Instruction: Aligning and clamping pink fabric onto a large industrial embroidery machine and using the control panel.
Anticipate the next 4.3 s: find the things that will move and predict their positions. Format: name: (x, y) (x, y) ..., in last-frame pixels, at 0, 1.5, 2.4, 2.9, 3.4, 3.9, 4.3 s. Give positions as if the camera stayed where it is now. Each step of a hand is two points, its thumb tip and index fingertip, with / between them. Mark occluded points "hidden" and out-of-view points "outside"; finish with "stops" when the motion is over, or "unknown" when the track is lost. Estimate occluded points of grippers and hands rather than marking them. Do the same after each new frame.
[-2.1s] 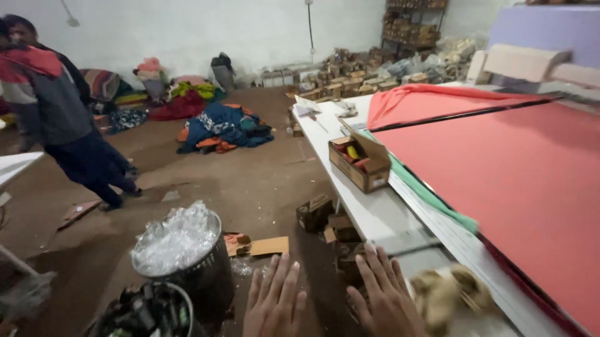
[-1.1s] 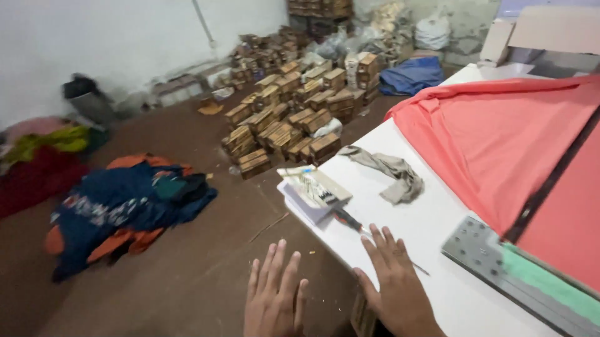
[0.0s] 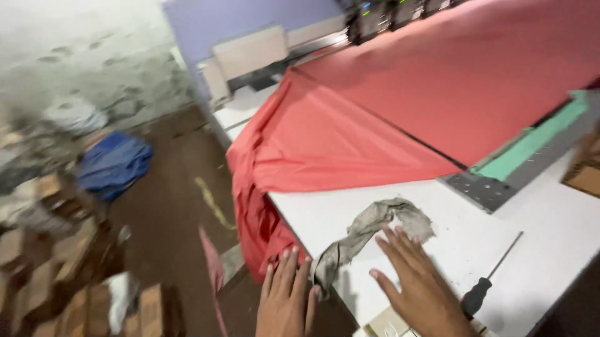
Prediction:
black clamp bar: (448, 158) (448, 158) (448, 158) (448, 158) (448, 158) (448, 158) (435, 159)
black clamp bar: (408, 136) (408, 136) (408, 136) (381, 139) (382, 136) stops
left hand: (317, 284)/(309, 255) (336, 220)/(337, 209) (358, 152)/(363, 148) (366, 151)/(372, 149) (384, 144)/(384, 143) (386, 168)/(388, 157) (419, 185)/(423, 184)
right hand: (372, 271)/(376, 235) (335, 191)/(348, 179) (371, 145)/(376, 137) (383, 141)/(390, 144) (381, 135)/(389, 137) (408, 139)/(411, 143) (431, 172)/(444, 178)

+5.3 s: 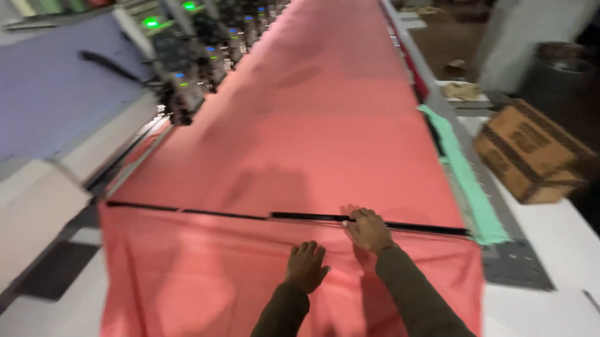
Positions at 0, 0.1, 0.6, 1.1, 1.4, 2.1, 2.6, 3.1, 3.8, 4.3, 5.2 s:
black clamp bar: (225, 214) (225, 214) (224, 218) (225, 216) (229, 221) (241, 224) (225, 219) stops
black clamp bar: (142, 206) (142, 206) (142, 206) (142, 206) (142, 206) (142, 206) (149, 219) (161, 224) (162, 226) (159, 211) (159, 211)
left hand: (328, 268)/(321, 253) (305, 265)/(297, 246) (245, 252)/(248, 247) (242, 231)/(245, 220) (244, 224)/(242, 217) (237, 243)/(233, 232) (161, 243)/(162, 246) (186, 224)/(181, 232) (182, 235)/(179, 244) (189, 263)/(181, 257) outside
right hand: (344, 223)/(350, 220) (313, 225)/(318, 221) (258, 222)/(258, 222) (262, 224)/(262, 226) (255, 224)/(255, 225) (250, 220)/(251, 219) (167, 222)/(178, 224) (182, 229)/(195, 228) (189, 231)/(199, 229) (180, 241)/(179, 227) outside/(275, 331)

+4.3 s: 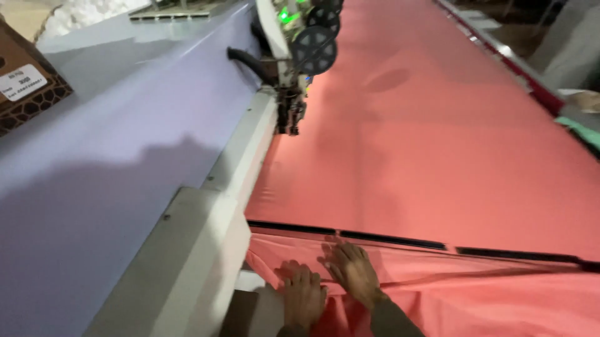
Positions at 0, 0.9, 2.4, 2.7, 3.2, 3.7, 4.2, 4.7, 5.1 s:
grey cloth strip: hidden outside outside outside outside outside outside outside (568, 275)
left hand: (328, 287)/(316, 279) outside outside outside outside (577, 244)/(562, 237) (572, 240)/(575, 239) outside/(591, 257) (500, 255)/(485, 256)
right hand: (328, 263)/(325, 247) outside outside outside outside outside outside outside outside

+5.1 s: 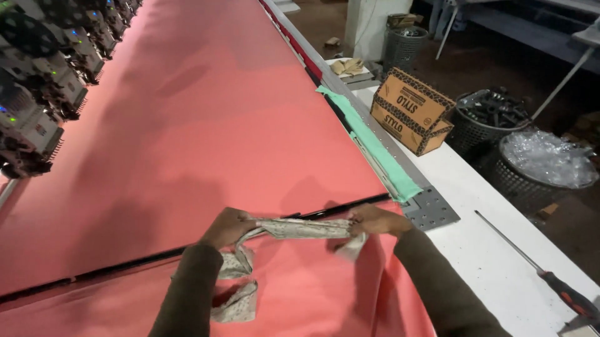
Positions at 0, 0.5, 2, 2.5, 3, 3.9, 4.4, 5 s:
grey cloth strip: (277, 228) (255, 230) (247, 234) (266, 233) (266, 228) (274, 213) stops
black clamp bar: (345, 207) (345, 207) hidden hidden (345, 206) (350, 202) (339, 188) (338, 213)
left hand: (257, 225)/(253, 229) (245, 227)/(236, 237) (216, 237)/(209, 235) (245, 245)/(238, 240) (315, 214)/(320, 214) (342, 203)/(344, 205) (340, 199)/(337, 192) (324, 221)/(330, 217)
right hand: (349, 233)/(345, 228) (354, 212)/(352, 212) (371, 198)/(374, 193) (394, 202)/(389, 201) (360, 221)/(378, 206) (361, 226)/(373, 207) (361, 224)/(373, 208) (364, 225)/(373, 215)

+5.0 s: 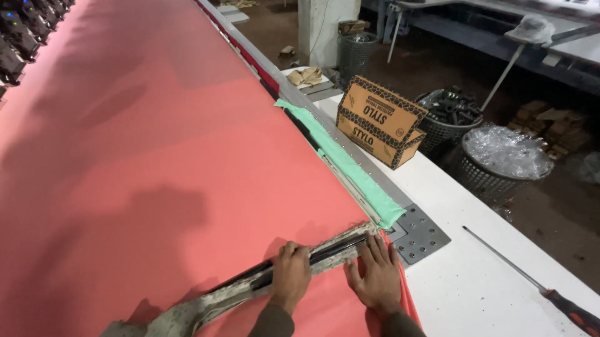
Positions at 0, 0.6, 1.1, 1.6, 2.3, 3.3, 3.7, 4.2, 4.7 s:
black clamp bar: (317, 256) (322, 252) (331, 254) (336, 259) (342, 267) (334, 259) (333, 262) stops
left hand: (301, 260)/(307, 254) (311, 263)/(318, 253) (321, 264)/(331, 255) (326, 263)/(334, 254) (330, 270)/(335, 261) (318, 241)/(309, 216) (307, 240)/(289, 224) (302, 243)/(289, 227) (308, 243)/(291, 232)
right hand: (347, 262)/(356, 248) (356, 265)/(362, 245) (361, 264)/(363, 250) (356, 265)/(355, 246) (333, 232)/(335, 240) (324, 226)/(325, 212) (322, 221)/(323, 225) (329, 220)/(340, 236) (323, 232)/(323, 217)

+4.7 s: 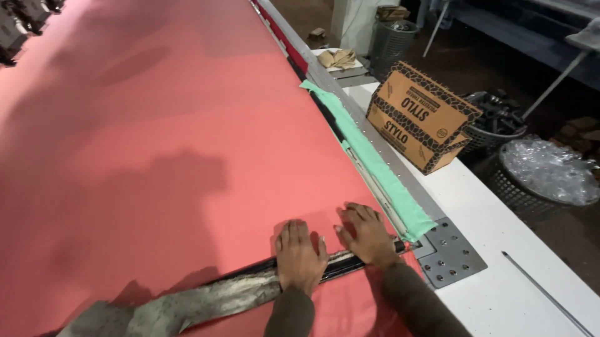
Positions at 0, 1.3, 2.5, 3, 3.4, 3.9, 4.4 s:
grey cloth strip: (225, 297) outside outside stops
black clamp bar: (239, 272) (201, 296) (179, 319) (184, 317) (180, 325) (181, 318) (153, 336)
left hand: (319, 238)/(302, 223) (229, 306)/(214, 287) outside (190, 327)/(169, 312) (199, 336)/(172, 304) outside/(162, 328) outside/(167, 317)
right hand: (337, 228)/(338, 212) (269, 255)/(255, 243) (251, 279)/(235, 272) (251, 287)/(234, 272) (257, 288)/(235, 273) (255, 290)/(233, 273) (189, 311)/(179, 306)

